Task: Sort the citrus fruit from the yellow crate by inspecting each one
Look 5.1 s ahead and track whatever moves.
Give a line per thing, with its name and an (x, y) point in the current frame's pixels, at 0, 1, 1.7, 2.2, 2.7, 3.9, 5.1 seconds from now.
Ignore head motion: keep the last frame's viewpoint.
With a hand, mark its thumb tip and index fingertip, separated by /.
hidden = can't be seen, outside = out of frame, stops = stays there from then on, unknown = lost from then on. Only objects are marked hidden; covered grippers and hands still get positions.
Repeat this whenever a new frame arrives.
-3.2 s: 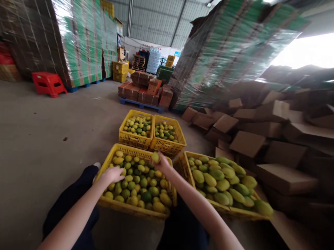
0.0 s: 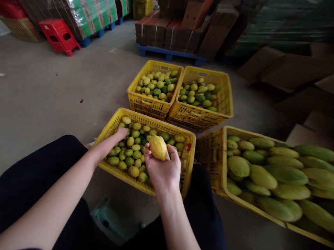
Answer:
yellow lemon: (158, 147) (152, 141) (163, 139) (149, 144) (152, 144) (152, 141) (149, 149)
yellow-green citrus fruit: hidden (123, 130) (127, 130) (131, 139) (127, 130) (116, 124) (143, 137)
left hand: (137, 136)/(133, 133) (126, 125)/(134, 136) (132, 143)/(136, 128) (135, 153)/(139, 136) (128, 117)/(134, 139) (116, 114)/(123, 124) (141, 142)/(147, 132)
right hand: (166, 144)/(160, 137) (159, 135)/(149, 134) (160, 138)/(163, 127) (142, 146)/(145, 134) (157, 135)/(149, 130) (149, 142)/(150, 132) (132, 160)/(151, 143)

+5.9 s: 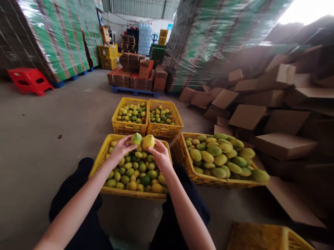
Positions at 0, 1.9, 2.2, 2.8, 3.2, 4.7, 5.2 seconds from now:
yellow lemon: (148, 142) (147, 165) (157, 162) (137, 186) hidden hidden hidden
yellow-green citrus fruit: (136, 140) (131, 172) (122, 157) hidden hidden hidden hidden
small green citrus fruit: hidden hidden hidden hidden hidden (132, 160) (156, 154)
left hand: (138, 145)/(135, 137) (138, 169)/(135, 169) (127, 150)/(126, 155) (116, 190)/(115, 186) (116, 191)/(112, 190) (133, 155)/(134, 158) (128, 179)/(128, 178)
right hand: (147, 148)/(150, 140) (145, 155)/(146, 156) (156, 152)/(157, 155) (133, 179)/(136, 175) unknown

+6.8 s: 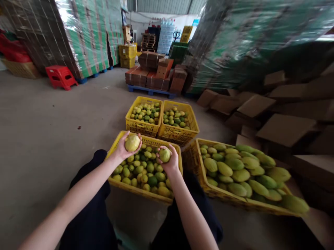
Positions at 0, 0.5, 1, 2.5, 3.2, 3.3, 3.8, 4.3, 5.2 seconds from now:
small green citrus fruit: (164, 155) (157, 158) (158, 162) (160, 146) (152, 150) (153, 151) (154, 153) (154, 146) (159, 157)
large bumpy yellow-green citrus fruit: (132, 143) (138, 156) (140, 162) (142, 141) (141, 145) (143, 146) (146, 147) (142, 147) (132, 145)
left hand: (132, 131)/(139, 134) (141, 145)/(144, 151) (145, 152)/(147, 160) (147, 152)/(146, 136) (147, 157)/(143, 141) (149, 158)/(144, 142) (150, 154)/(143, 144) (145, 155)/(143, 141) (132, 137)/(136, 138)
right hand: (168, 144)/(163, 147) (162, 145)/(154, 153) (158, 150)/(154, 159) (156, 151)/(162, 140) (154, 159)/(156, 148) (155, 159)/(156, 149) (154, 149)/(156, 150) (151, 150)/(156, 143) (162, 146)/(158, 150)

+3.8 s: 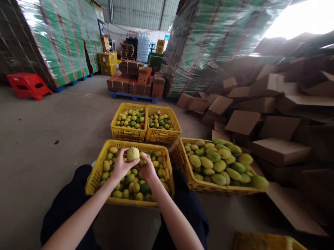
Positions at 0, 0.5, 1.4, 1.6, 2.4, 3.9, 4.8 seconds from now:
small green citrus fruit: (142, 160) (141, 153) (148, 162) (151, 154) (126, 169) (131, 156) (125, 156)
large bumpy yellow-green citrus fruit: (133, 155) (129, 155) (118, 154) (122, 156) hidden (150, 158) (146, 162)
left hand: (138, 161)/(130, 151) (134, 163)/(130, 149) (118, 146)/(122, 146) (121, 148)/(126, 144) (124, 155)/(129, 154) (128, 151)/(134, 149) (125, 148)/(124, 147)
right hand: (141, 155)/(144, 156) (139, 157)/(143, 149) (149, 151)/(146, 155) (152, 147)/(151, 147) (121, 176)/(121, 160) (157, 148)/(150, 148) (149, 152)/(144, 152)

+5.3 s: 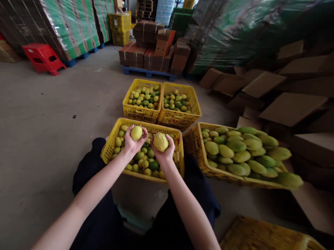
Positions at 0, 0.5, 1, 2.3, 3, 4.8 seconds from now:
small green citrus fruit: (136, 133) (138, 133) (141, 134) (140, 130) (143, 131) (147, 95)
left hand: (135, 125)/(138, 125) (135, 125)/(139, 126) (138, 129)/(142, 125) (140, 124)/(144, 126) (142, 126)/(148, 129) (140, 98)/(143, 103)

